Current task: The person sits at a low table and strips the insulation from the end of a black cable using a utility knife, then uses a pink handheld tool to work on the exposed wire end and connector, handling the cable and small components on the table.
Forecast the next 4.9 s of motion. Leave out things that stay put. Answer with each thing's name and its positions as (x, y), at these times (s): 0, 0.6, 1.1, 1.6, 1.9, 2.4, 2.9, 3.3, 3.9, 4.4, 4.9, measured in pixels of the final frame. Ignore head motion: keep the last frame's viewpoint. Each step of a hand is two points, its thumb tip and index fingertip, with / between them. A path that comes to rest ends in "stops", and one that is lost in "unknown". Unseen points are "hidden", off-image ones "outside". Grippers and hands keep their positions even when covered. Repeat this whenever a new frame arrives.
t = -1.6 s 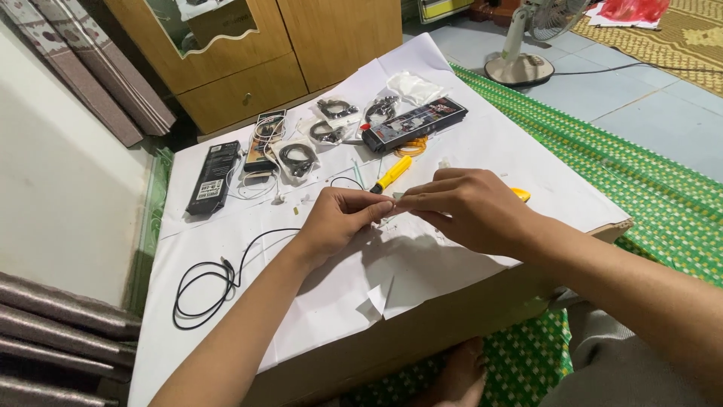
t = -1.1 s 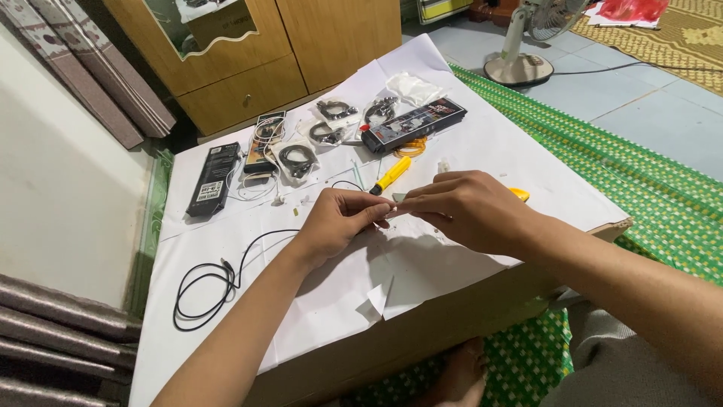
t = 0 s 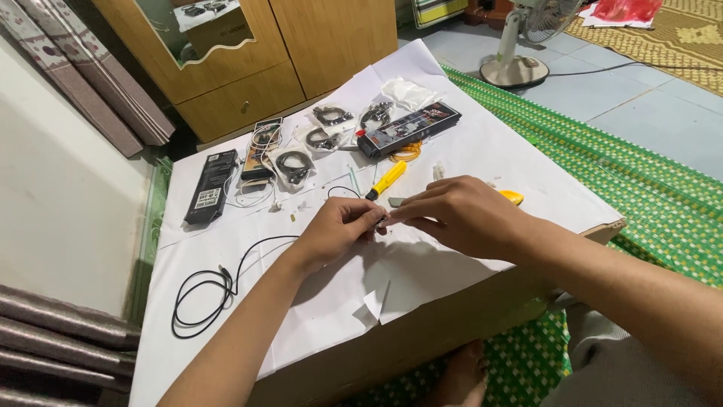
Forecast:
left hand: (383, 211)/(389, 223) (383, 210)/(390, 219) (385, 210)/(390, 220) (386, 211)/(391, 221) (386, 212)/(391, 220) (384, 215)/(392, 224) (382, 217)/(390, 224) (382, 216)/(390, 224) (382, 214)/(390, 227) (382, 213)/(389, 228) (391, 224)/(391, 224)
right hand: (408, 220)/(393, 219) (406, 220)/(395, 219) (410, 226)/(396, 224) (407, 226)/(395, 223) (409, 220)/(397, 217) (409, 226)/(397, 226) (405, 233)/(395, 234) (407, 234)/(396, 235) (404, 229)/(388, 228) (406, 227)/(391, 226) (409, 223)/(394, 222)

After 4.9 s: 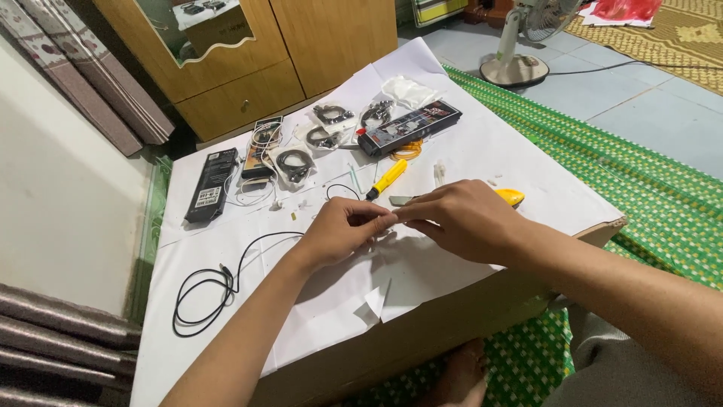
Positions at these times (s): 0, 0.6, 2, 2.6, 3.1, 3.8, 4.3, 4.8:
pink handheld tool: (399, 219) (396, 218) (392, 219) (409, 201) (405, 218) (403, 222) (410, 216) (407, 217)
small black earbud piece: (381, 223) (379, 220) (380, 222) (380, 221) (383, 220) hidden hidden (372, 202)
left hand: (393, 222)/(392, 222) (392, 235)/(394, 217) (393, 236)/(390, 223) (392, 234)/(390, 222) (391, 234)/(389, 219) (393, 225)/(391, 220) (385, 206)/(386, 207) (384, 203)/(383, 202)
right hand: (411, 221)/(396, 220) (418, 217)/(404, 215) (412, 212)/(404, 215) (417, 207)/(411, 203) (417, 228)/(409, 220) (413, 233)/(407, 225) (415, 225)/(406, 218) (412, 226)/(404, 219)

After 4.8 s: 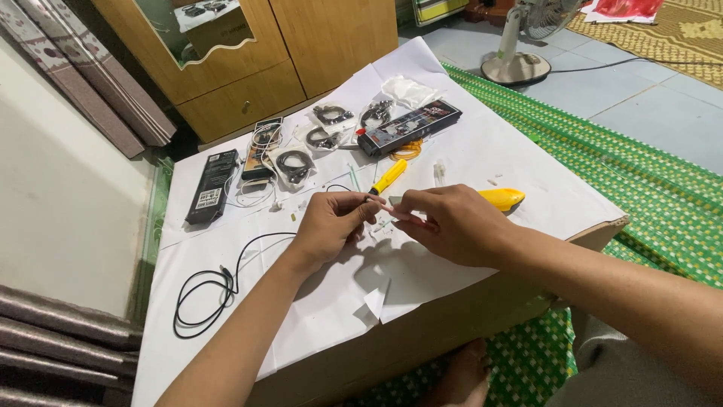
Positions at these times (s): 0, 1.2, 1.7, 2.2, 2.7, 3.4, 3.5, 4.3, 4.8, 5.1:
pink handheld tool: (404, 216) (404, 211) (397, 206) (409, 210) (407, 213) (399, 223) (389, 228) (405, 211) (400, 222) (397, 234)
small black earbud piece: (369, 201) (366, 205) (369, 207) (371, 211) (372, 217) (371, 229) (370, 234) (374, 251) stops
left hand: (381, 203)/(381, 202) (381, 216)/(379, 202) (382, 217)/(379, 204) (385, 220)/(383, 207) (391, 228)/(388, 214) (391, 237)/(389, 223) (389, 239)/(388, 223) (395, 249)/(364, 160) (181, 126)/(125, 83) (368, 223)/(356, 163)
right hand: (409, 225)/(401, 218) (414, 221)/(405, 211) (407, 212)/(402, 211) (412, 217)/(407, 206) (412, 224)/(407, 214) (409, 226)/(399, 225) (404, 231)/(394, 232) (412, 206)/(425, 224) (405, 222)/(429, 235) (400, 232)/(418, 234)

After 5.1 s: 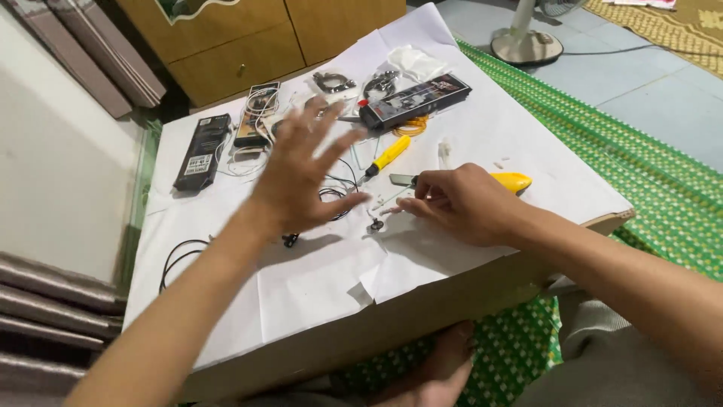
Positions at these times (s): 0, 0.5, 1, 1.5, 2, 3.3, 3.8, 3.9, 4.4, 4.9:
pink handheld tool: (402, 208) (408, 204) (427, 149) (424, 182) (424, 206) (424, 235) (428, 238) (428, 238) (428, 240) (423, 235)
small black earbud piece: (375, 226) (375, 226) (380, 216) (399, 225) stops
left hand: (372, 195)/(365, 129) (382, 222)/(360, 132) (385, 229)/(383, 211) (401, 232)/(397, 227) (396, 231)/(394, 229) (395, 226)/(394, 240) stops
right hand: (406, 206)/(424, 210) (411, 193)/(427, 214) (429, 152)/(441, 177) (431, 192)/(437, 202) (438, 207)/(431, 211) (423, 241)/(411, 226) (431, 250)/(421, 236) (431, 253)/(421, 237) (427, 246)/(425, 240) (423, 243)/(420, 238)

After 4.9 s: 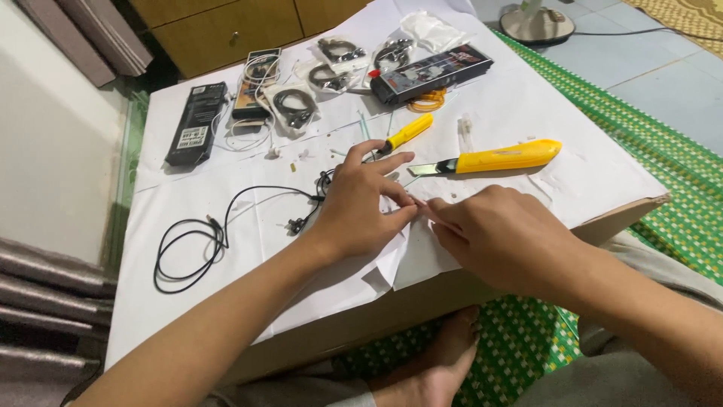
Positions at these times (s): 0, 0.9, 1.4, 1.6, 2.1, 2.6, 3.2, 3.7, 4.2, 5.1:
pink handheld tool: (441, 219) (446, 197) (436, 201) (429, 197) (439, 186) (434, 174) (481, 119) (461, 101) (483, 113) (483, 113)
black earphone cable: (264, 187) (264, 187) (314, 196) (316, 200) (269, 195) (273, 193) stops
small clear tube: (464, 133) (464, 133) (464, 133) (464, 133) (464, 133) (464, 133) (464, 133) (464, 133) (451, 149) (430, 182)
left hand: (412, 209)/(407, 221) (341, 161)/(312, 170) (334, 157)/(332, 143) (364, 173)/(362, 152) (395, 187)/(406, 172) (366, 139)/(371, 120) (412, 180)/(412, 163) (411, 203)/(408, 199) (405, 207)/(419, 197) (414, 186)/(420, 186)
right hand: (442, 228)/(436, 222) (450, 209)/(443, 200) (438, 211)/(435, 205) (435, 212)/(431, 206) (439, 195)/(446, 207) (435, 195)/(438, 186) (488, 127)/(503, 119) (468, 143)/(477, 135) (469, 141)/(440, 152) (446, 183)/(426, 183)

